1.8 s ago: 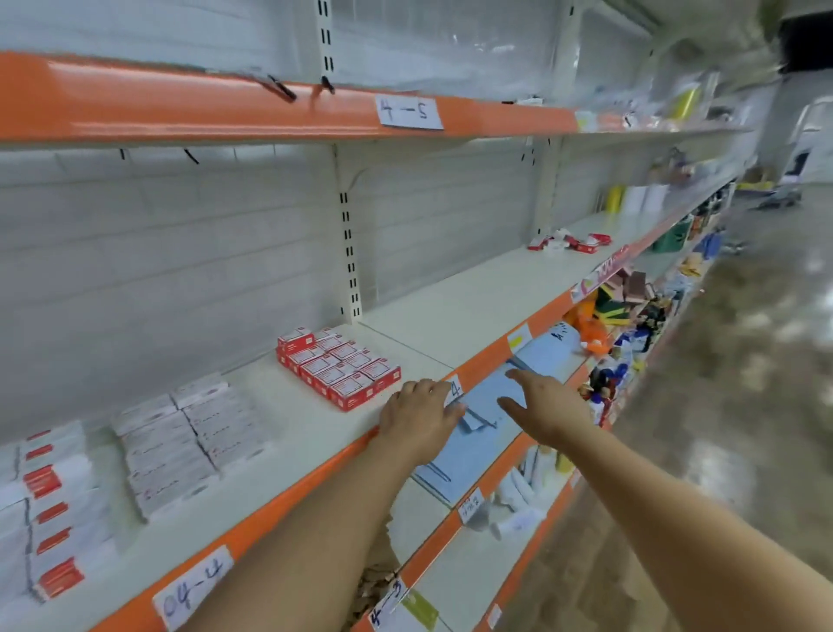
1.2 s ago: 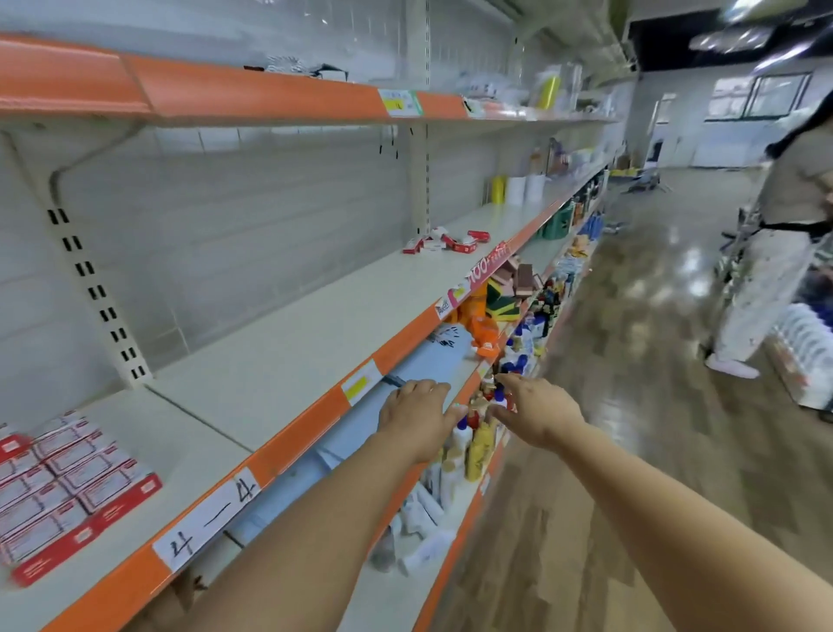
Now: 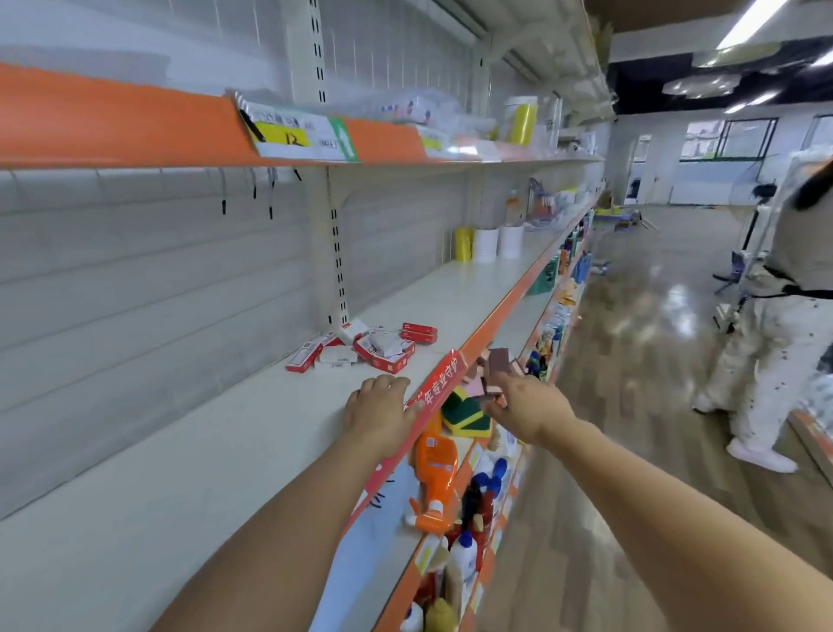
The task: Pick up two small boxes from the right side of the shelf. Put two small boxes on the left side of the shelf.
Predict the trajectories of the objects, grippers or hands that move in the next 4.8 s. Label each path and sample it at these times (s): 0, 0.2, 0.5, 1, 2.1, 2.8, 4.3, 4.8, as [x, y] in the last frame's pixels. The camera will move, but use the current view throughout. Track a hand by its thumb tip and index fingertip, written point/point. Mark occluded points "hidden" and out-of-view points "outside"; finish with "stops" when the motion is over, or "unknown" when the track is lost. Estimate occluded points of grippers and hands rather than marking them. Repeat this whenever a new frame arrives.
red and white staple box: [418, 337] [418, 337] [418, 337] [418, 337] [433, 333] [394, 398] hidden hidden
red and white staple box: [419, 330] [419, 330] [419, 330] [425, 328] [431, 315] [394, 370] hidden hidden
left hand: [421, 395]/[406, 371] [434, 371]/[417, 351] [436, 339]/[419, 323] [435, 339]/[413, 317] [438, 333]/[423, 322] [407, 396]/[381, 390] unknown
right hand: [480, 397]/[486, 372] [479, 369]/[481, 356] [468, 333]/[466, 324] [426, 316]/[424, 314] [441, 320]/[432, 313] [413, 364]/[387, 355] unknown

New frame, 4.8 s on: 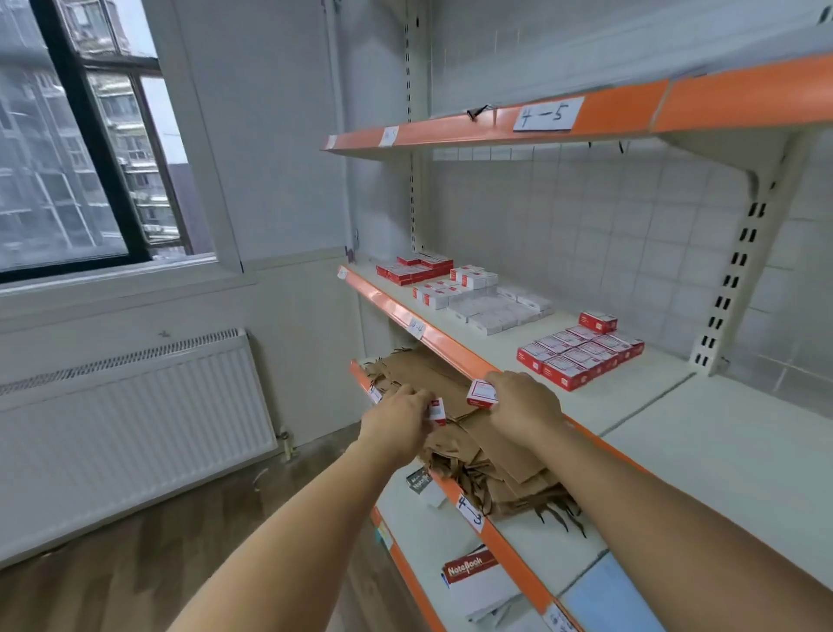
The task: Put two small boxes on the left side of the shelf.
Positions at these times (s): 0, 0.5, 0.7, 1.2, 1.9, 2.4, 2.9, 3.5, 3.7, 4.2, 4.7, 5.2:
red and white staple box: [436, 412] [358, 349] [354, 330] [373, 284] [392, 263] [394, 265] [401, 256] [400, 253] [401, 255] [401, 255] [401, 255] hidden
red and white staple box: [482, 394] [401, 327] [394, 318] [406, 276] [411, 264] [412, 266] [415, 267] [416, 262] [413, 260] [413, 260] [413, 260] hidden
left hand: [432, 412]/[434, 390] [354, 350]/[361, 335] [354, 332]/[358, 320] [371, 284]/[375, 274] [389, 263]/[399, 256] [390, 264]/[402, 258] [397, 258]/[408, 252] [393, 260]/[404, 257] [395, 260]/[406, 257] [403, 263]/[416, 261] [416, 305]/[440, 304] [427, 402]/[465, 404]
right hand: [495, 403]/[484, 377] [405, 335]/[405, 316] [399, 322]/[398, 308] [411, 279]/[410, 268] [411, 267]/[418, 258] [410, 270]/[421, 259] [416, 270]/[422, 264] [418, 263]/[425, 259] [414, 263]/[423, 257] [415, 270]/[429, 266] [424, 326]/[453, 318] [429, 437]/[469, 450]

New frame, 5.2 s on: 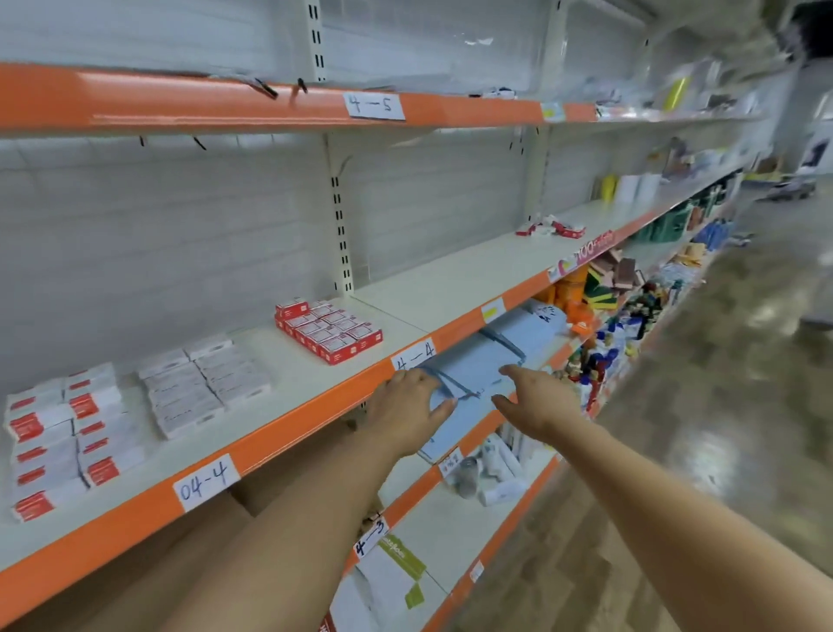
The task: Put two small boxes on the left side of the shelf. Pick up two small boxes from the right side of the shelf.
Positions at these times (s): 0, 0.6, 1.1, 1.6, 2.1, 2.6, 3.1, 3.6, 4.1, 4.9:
small red and white box: hidden hidden hidden hidden hidden hidden hidden [573, 240] [559, 240] [589, 275]
small white box: hidden hidden hidden hidden [579, 221] [579, 221] [578, 221] [580, 218] [576, 221] [579, 262]
left hand: [454, 394]/[440, 375] [521, 308]/[512, 301] [568, 277]/[558, 274] [608, 243]/[594, 240] [586, 226]/[579, 218] [581, 234]/[569, 220] [579, 233]/[568, 226] [577, 241]/[568, 230] [565, 239]/[552, 233] [589, 282]/[593, 273]
right hand: [495, 388]/[502, 360] [549, 315]/[556, 294] [597, 283]/[599, 273] [630, 248]/[627, 240] [608, 227]/[606, 220] [573, 226]/[567, 222] [576, 231]/[569, 221] [580, 220]/[570, 218] [570, 224]/[559, 220] [572, 263]/[559, 264]

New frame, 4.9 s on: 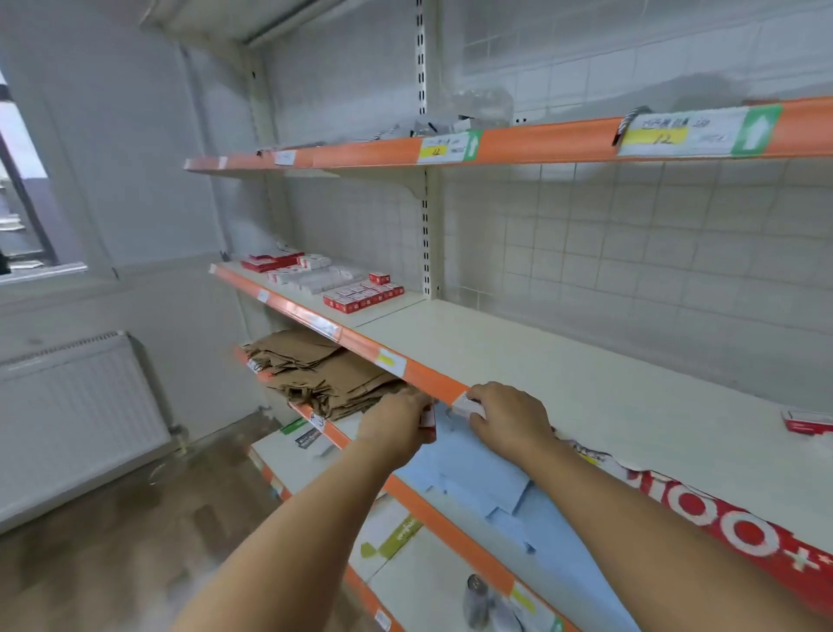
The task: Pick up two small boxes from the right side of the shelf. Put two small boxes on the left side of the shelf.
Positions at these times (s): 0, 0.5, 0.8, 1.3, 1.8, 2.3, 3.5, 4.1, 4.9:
small red and white box: [428, 418] [252, 424] [212, 417] [205, 346] [221, 318] [249, 293] [331, 283] [389, 285] [393, 281]
small white box: [467, 407] [294, 397] [252, 384] [247, 327] [257, 302] [289, 285] hidden [316, 274] [316, 274]
left hand: [429, 431]/[426, 418] [245, 431]/[250, 415] [207, 419]/[209, 402] [201, 344]/[205, 339] [215, 317]/[218, 310] [244, 294]/[248, 279] [316, 282]/[327, 264] [360, 273]/[372, 264] [370, 272]/[380, 265]
right hand: [479, 407]/[468, 390] [296, 396]/[294, 387] [250, 382]/[251, 375] [243, 324]/[244, 315] [249, 297]/[255, 289] [280, 282]/[286, 274] [318, 281]/[326, 271] [374, 281]/[383, 273] [378, 274]/[388, 264]

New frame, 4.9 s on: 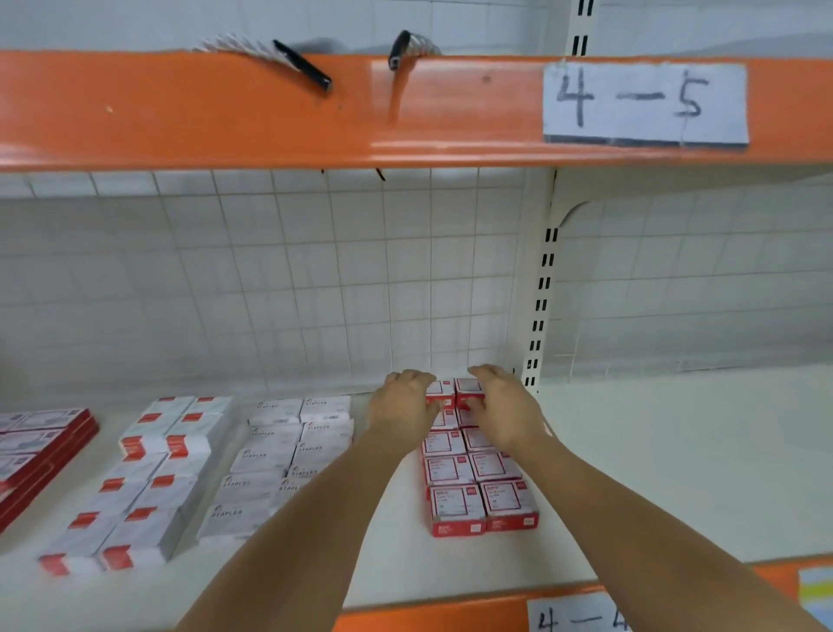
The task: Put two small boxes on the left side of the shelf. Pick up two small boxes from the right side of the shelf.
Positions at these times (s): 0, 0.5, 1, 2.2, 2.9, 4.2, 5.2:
small white box: [260, 457] [318, 481] [300, 458] [270, 431] stops
left hand: [437, 393]/[431, 368] [277, 450]/[285, 429] [248, 449]/[266, 425] [345, 458]/[349, 437] outside outside outside
right hand: [470, 391]/[466, 362] [316, 504]/[333, 465] [326, 463]/[313, 443] [372, 447]/[394, 431] outside outside outside

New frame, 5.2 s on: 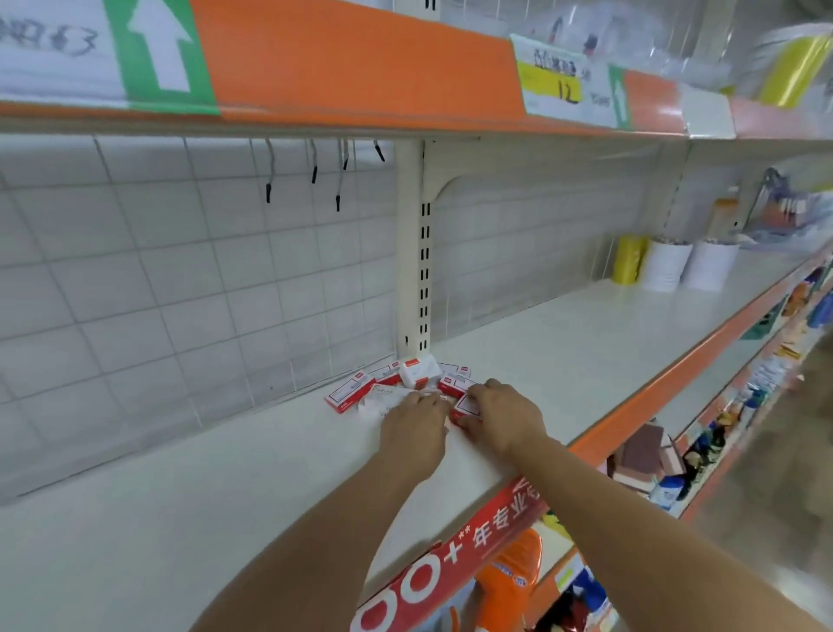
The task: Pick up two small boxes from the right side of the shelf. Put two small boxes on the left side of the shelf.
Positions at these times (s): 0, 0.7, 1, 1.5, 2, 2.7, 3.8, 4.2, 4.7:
red and white staple box: hidden [429, 438] [323, 487] outside hidden hidden hidden hidden hidden
small red and white box: [466, 407] [455, 427] [372, 465] outside hidden hidden hidden hidden hidden
left hand: [440, 422]/[449, 396] [410, 442]/[415, 411] [294, 500]/[307, 451] outside unknown
right hand: [455, 409]/[469, 395] [452, 430]/[443, 402] [376, 468]/[353, 436] outside unknown

